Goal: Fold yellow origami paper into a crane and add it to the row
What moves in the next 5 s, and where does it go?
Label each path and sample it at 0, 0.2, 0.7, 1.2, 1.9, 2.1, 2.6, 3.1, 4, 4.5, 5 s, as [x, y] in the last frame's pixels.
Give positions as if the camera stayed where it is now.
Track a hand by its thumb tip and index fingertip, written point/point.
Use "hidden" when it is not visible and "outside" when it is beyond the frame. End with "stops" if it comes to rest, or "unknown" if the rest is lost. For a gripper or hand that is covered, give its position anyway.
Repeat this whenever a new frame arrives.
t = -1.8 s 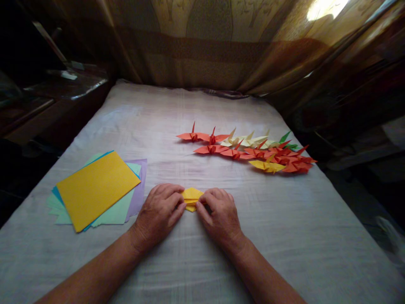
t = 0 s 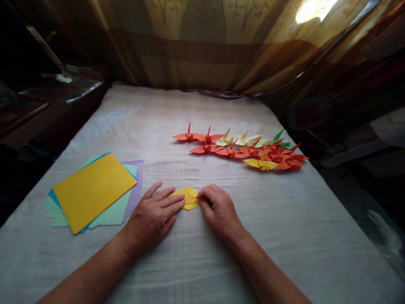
partly folded yellow origami paper: [189, 198] [189, 198] [189, 198] [188, 204] [188, 206] [190, 207] [191, 205] stops
left hand: [174, 210]/[187, 204] [171, 211]/[184, 205] [179, 210]/[184, 205] [185, 213]/[183, 199] [185, 210]/[189, 197] [185, 211]/[191, 199] [186, 212]/[188, 209] [187, 215]/[188, 206] [187, 214]/[188, 208] [184, 212]/[184, 213] [185, 209]/[183, 210]
right hand: [201, 198]/[197, 201] [202, 198]/[198, 202] [202, 198]/[199, 200] [201, 210]/[199, 217] [204, 207]/[193, 202] [201, 211]/[189, 200] [195, 212]/[195, 206] [193, 209]/[195, 208] [192, 211]/[192, 213] [193, 207]/[193, 209] [194, 205]/[194, 209]

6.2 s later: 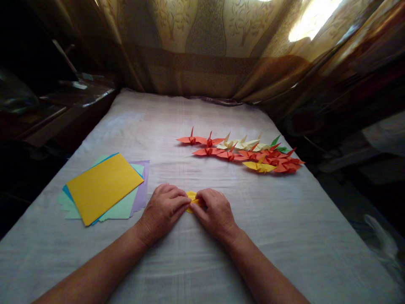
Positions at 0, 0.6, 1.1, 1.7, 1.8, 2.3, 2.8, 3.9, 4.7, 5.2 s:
left hand: [190, 204]/[191, 204] [188, 205]/[192, 206] [182, 223]/[189, 205] [179, 219]/[186, 205] [178, 219]/[186, 205] [170, 221]/[178, 205] [185, 217]/[187, 202] [190, 218]/[193, 202] [190, 220]/[194, 200] [186, 224]/[190, 201]
right hand: [193, 201]/[197, 202] [203, 202]/[199, 202] [200, 201]/[193, 198] [184, 218]/[185, 195] [184, 222]/[187, 196] [193, 221]/[196, 196] unknown

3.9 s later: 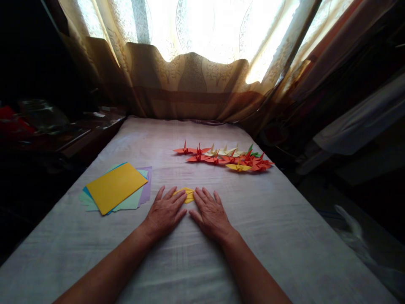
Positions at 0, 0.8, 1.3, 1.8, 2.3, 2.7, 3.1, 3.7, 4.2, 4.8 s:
partly folded yellow origami paper: [189, 195] [187, 195] [188, 195] [188, 197] [186, 202] [187, 202] [186, 203] [187, 205] [188, 202] [186, 199]
left hand: [186, 208]/[188, 196] [186, 209]/[188, 195] [183, 214]/[186, 197] [179, 210]/[184, 198] [180, 211]/[183, 198] [180, 209]/[184, 199] [178, 204]/[182, 203] [181, 203]/[180, 202] [181, 200]/[185, 198] [178, 203]/[184, 199]
right hand: [189, 210]/[191, 193] [186, 209]/[187, 191] [190, 210]/[193, 192] [195, 207]/[193, 194] [194, 207]/[191, 198] [194, 204]/[191, 199] [194, 204]/[190, 201] [195, 202]/[192, 198] [196, 200]/[194, 194] [188, 211]/[184, 207]

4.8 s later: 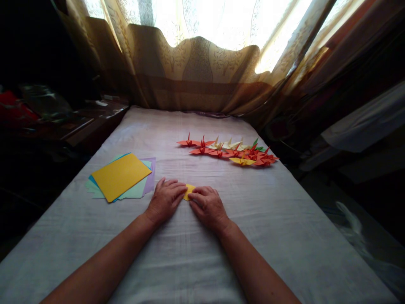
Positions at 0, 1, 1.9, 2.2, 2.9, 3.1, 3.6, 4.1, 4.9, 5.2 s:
left hand: [181, 194]/[187, 190] [183, 195]/[184, 198] [183, 193]/[180, 197] [182, 193]/[180, 195] [179, 195]/[181, 192] [179, 194]/[181, 194] [184, 199]/[189, 193] [186, 196]/[188, 189] [187, 200]/[191, 196] [181, 196]/[188, 196]
right hand: [191, 202]/[187, 198] [191, 196]/[191, 198] [193, 192]/[193, 196] [193, 192]/[193, 195] [197, 193]/[195, 194] [197, 193]/[194, 193] [198, 194]/[197, 193] [193, 197]/[191, 200] [196, 198]/[191, 192] [194, 196]/[190, 195]

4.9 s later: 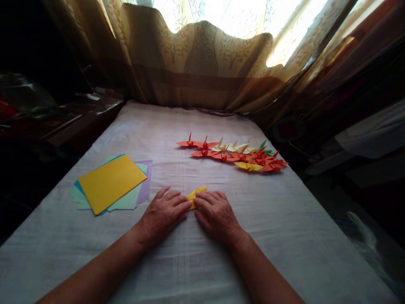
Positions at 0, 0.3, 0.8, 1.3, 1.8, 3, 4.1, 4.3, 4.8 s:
left hand: [187, 212]/[191, 207] [180, 207]/[188, 206] [185, 209]/[186, 209] [184, 204]/[184, 205] [183, 202]/[184, 203] [184, 203]/[189, 201] [182, 210]/[188, 208] stops

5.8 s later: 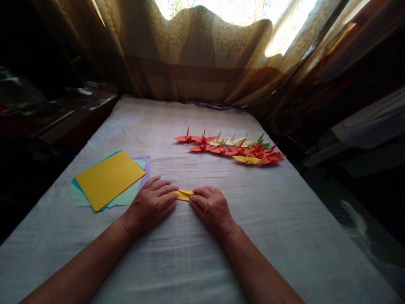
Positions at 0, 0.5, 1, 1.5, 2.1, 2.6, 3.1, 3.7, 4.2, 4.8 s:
left hand: [175, 200]/[179, 198] [185, 201]/[188, 198] [186, 193]/[185, 192] [185, 194]/[185, 194] [184, 195]/[186, 192] [183, 195]/[183, 196] [184, 194]/[188, 192] [187, 193]/[187, 195] [185, 198]/[189, 195] [183, 209]/[189, 196]
right hand: [190, 199]/[189, 199] [190, 198]/[189, 197] [192, 193]/[192, 196] [193, 195]/[192, 196] [193, 195]/[194, 199] [196, 193]/[195, 198] [198, 190]/[195, 193] [197, 193]/[194, 194] [199, 198]/[193, 196] [192, 205]/[189, 193]

